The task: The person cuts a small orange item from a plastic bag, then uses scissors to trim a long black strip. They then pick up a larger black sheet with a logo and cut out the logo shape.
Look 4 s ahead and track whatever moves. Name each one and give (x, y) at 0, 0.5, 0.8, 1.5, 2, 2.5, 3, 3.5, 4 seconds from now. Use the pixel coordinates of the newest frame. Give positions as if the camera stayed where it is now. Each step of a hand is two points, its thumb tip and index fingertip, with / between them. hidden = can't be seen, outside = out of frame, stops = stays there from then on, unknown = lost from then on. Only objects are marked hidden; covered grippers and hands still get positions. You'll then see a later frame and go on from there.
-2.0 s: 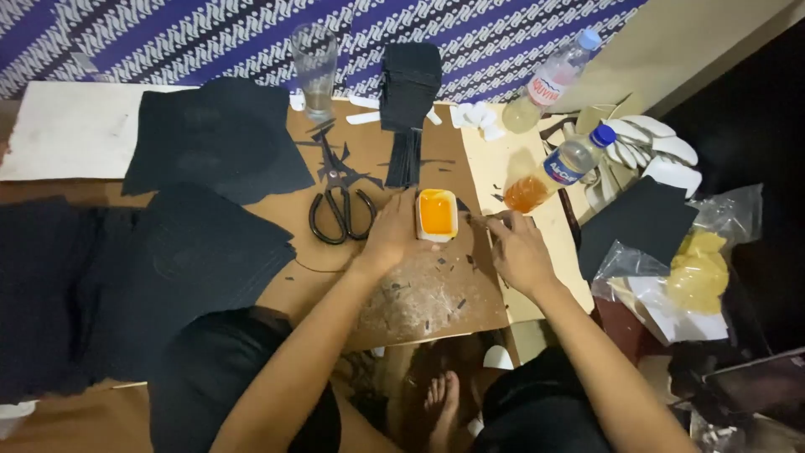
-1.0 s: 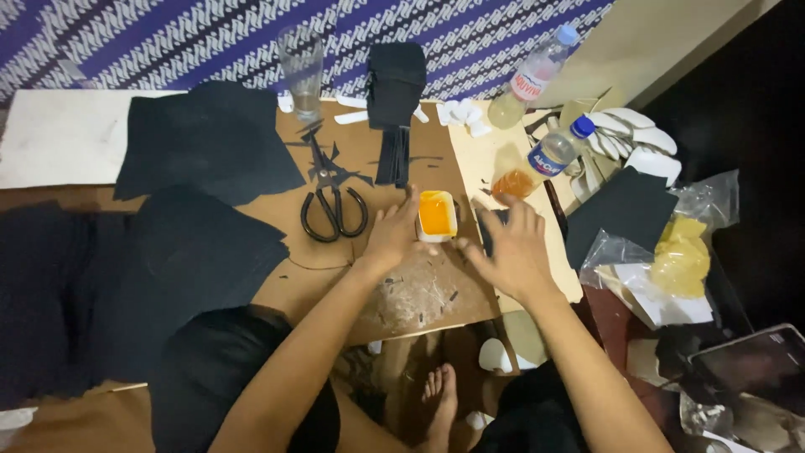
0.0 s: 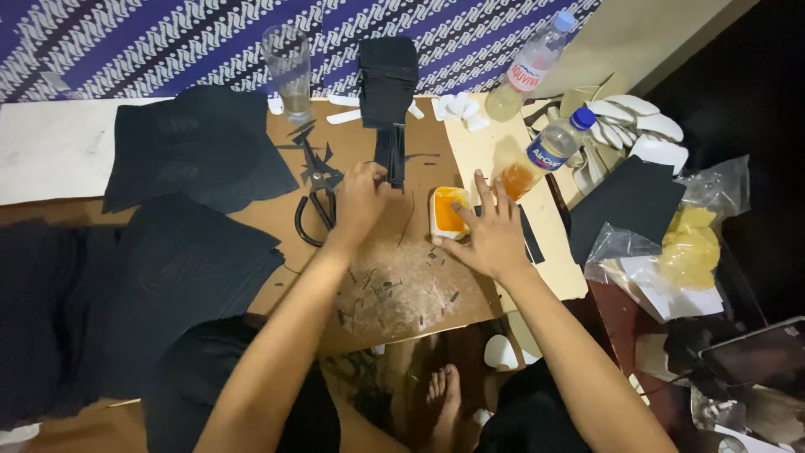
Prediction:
narrow black strip: hidden hidden hidden (409, 276) (427, 293) (425, 292) (425, 292) (395, 189) (379, 175)
left hand: (384, 184)/(384, 172) (380, 177)/(383, 174) (374, 171)/(374, 175) (382, 283)/(379, 274) (416, 299)/(404, 296) (416, 300)/(409, 298) (404, 302)/(396, 292) (376, 209)/(377, 199) (416, 229)/(416, 196)
right hand: (433, 241)/(451, 208) (435, 224)/(447, 219) (452, 232)/(460, 235) (502, 256)/(494, 259) (464, 317)/(460, 298) (458, 313)/(452, 288) (465, 314)/(459, 284) (479, 301)/(482, 274) (478, 263)/(486, 223)

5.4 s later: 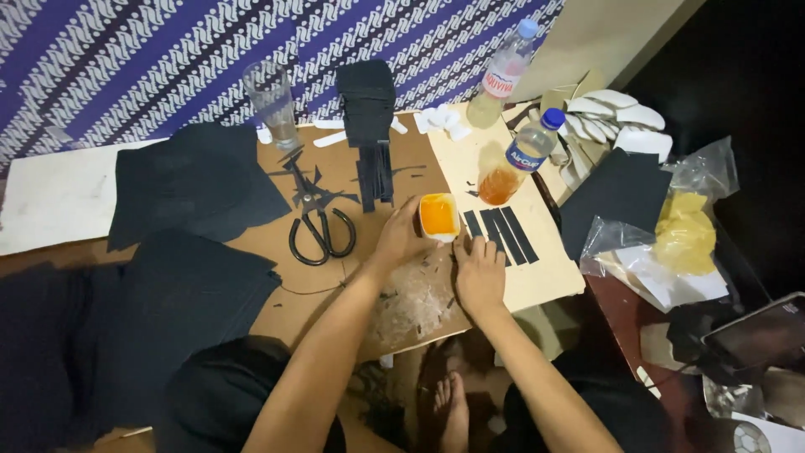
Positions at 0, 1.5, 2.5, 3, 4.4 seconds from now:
small white tub of orange glue: (439, 216) (411, 232) (413, 232) (415, 232) (408, 230)
clear plastic bag: (614, 243) (614, 243) (614, 243) (614, 243) (418, 295)
left hand: (449, 246)/(432, 197) (421, 262)/(402, 211) (421, 263)/(395, 209) (425, 269)/(391, 205) (383, 246)/(391, 250)
right hand: (467, 262)/(457, 246) (430, 286)/(427, 259) (404, 277)/(431, 254) (561, 278)/(584, 227) (408, 341)/(450, 281)

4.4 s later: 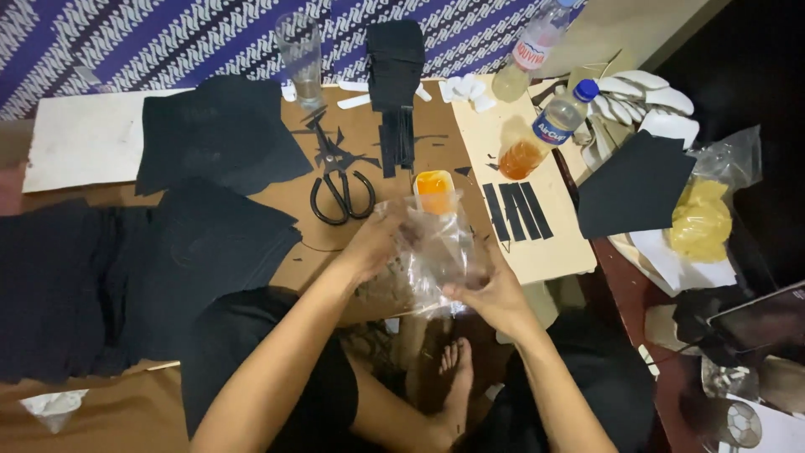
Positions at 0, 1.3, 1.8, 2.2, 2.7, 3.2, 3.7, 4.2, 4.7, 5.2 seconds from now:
small white tub of orange glue: (434, 193) (434, 193) (434, 193) (434, 193) (434, 193) (437, 182) (439, 174) (453, 113) (445, 134) (455, 140)
clear plastic bag: (438, 258) (447, 263) (421, 247) (437, 170) (441, 184) (430, 165) (440, 172) (450, 105) (440, 126) (453, 138)
left hand: (412, 204)/(418, 209) (424, 285)/(415, 272) (406, 184)/(396, 221) (414, 178)/(406, 172) (414, 191)/(406, 183) (318, 165)/(326, 168) (313, 162)/(320, 170) (317, 160)/(325, 165) (337, 152)/(344, 162) (365, 208)/(371, 210)
right hand: (432, 295)/(473, 243) (457, 220)/(460, 179) (457, 259)/(458, 210) (466, 201)/(471, 196) (464, 226)/(494, 216) (397, 187)/(417, 146) (406, 195)/(432, 154) (438, 128)/(466, 79) (435, 115)/(465, 74) (474, 250)/(454, 250)

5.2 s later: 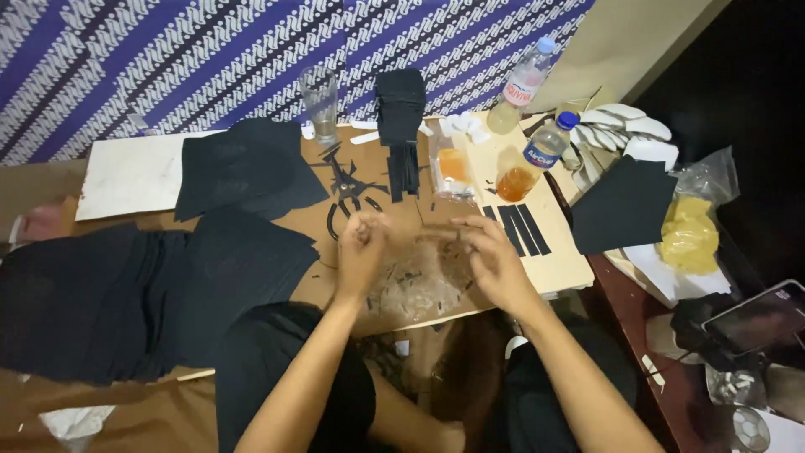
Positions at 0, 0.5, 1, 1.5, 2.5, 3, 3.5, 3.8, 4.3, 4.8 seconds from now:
large black scissors: (346, 191) (346, 191) (346, 191) (346, 191) (356, 189) (453, 234) (602, 213) (607, 209) (618, 211) (616, 219)
narrow black strip: (492, 219) (492, 219) (492, 219) (492, 219) (492, 219) (492, 219) (492, 219) (492, 219) (501, 239) (511, 223)
left hand: (378, 223)/(383, 225) (438, 262)/(444, 257) (422, 337)/(425, 337) (434, 321)/(419, 325) (361, 174)/(345, 172) (429, 208)/(436, 221) (492, 222)/(490, 216) (494, 223)/(487, 208) (494, 222)/(490, 209) (517, 216)/(507, 213)
right hand: (475, 254)/(457, 254) (454, 275)/(439, 272) (497, 257)/(479, 240) (485, 264)/(491, 244) (449, 265)/(453, 250) (459, 262)/(469, 241) (570, 224)/(594, 230) (573, 223)/(599, 227) (582, 219)/(605, 225) (590, 215)/(595, 228)

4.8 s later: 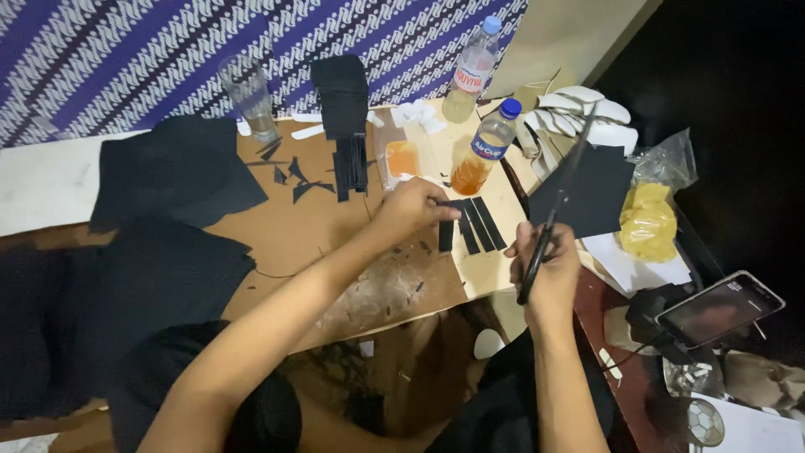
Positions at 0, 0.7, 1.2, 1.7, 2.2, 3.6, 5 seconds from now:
large black scissors: (552, 220) (481, 231) (475, 239) (497, 221) (457, 235) (378, 279) (378, 279)
narrow black strip: (447, 226) (382, 297) (376, 288) (382, 261) (273, 174) (213, 124) (188, 118)
left hand: (459, 217)/(449, 213) (396, 244)/(408, 255) (362, 290)/(384, 260) (400, 291)/(404, 267) (376, 216)/(373, 182) (354, 219)/(359, 178) (351, 217)/(358, 177)
right hand: (521, 218)/(529, 232) (414, 275)/(447, 260) (428, 276)/(453, 264) (433, 243)/(464, 244) (440, 245)/(438, 254) (366, 309)/(367, 312) (368, 313)/(366, 311)

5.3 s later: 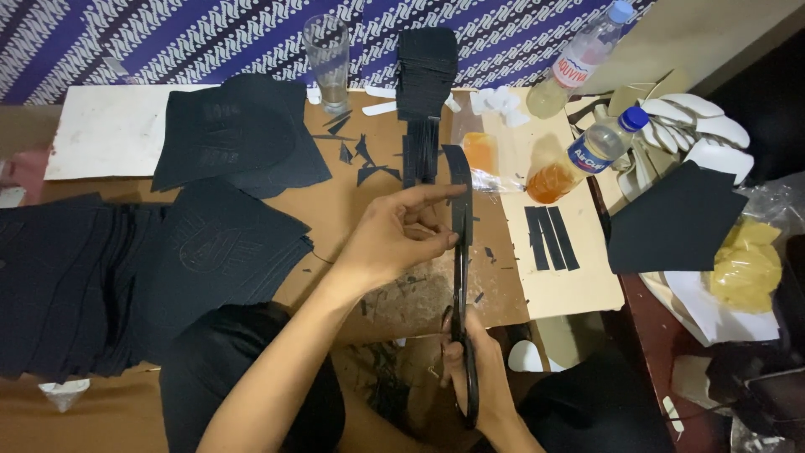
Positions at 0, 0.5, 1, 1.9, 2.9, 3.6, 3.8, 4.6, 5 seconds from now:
narrow black strip: (460, 195) (463, 195) (464, 195) (465, 194) (457, 192) (465, 197) (460, 203) (464, 209) (456, 211)
left hand: (454, 236)/(467, 190) (457, 237)/(468, 190) (457, 238)/(469, 192) (456, 235)/(467, 187) (450, 227)/(458, 178) (458, 237)/(466, 187) (457, 238)/(461, 174) (456, 235)/(464, 182) (450, 223)/(456, 175)
right hand: (451, 342)/(441, 334) (445, 339)/(442, 338) (450, 327)/(442, 344) (447, 328)/(439, 338) (444, 340)/(441, 343) (449, 330)/(448, 348) stops

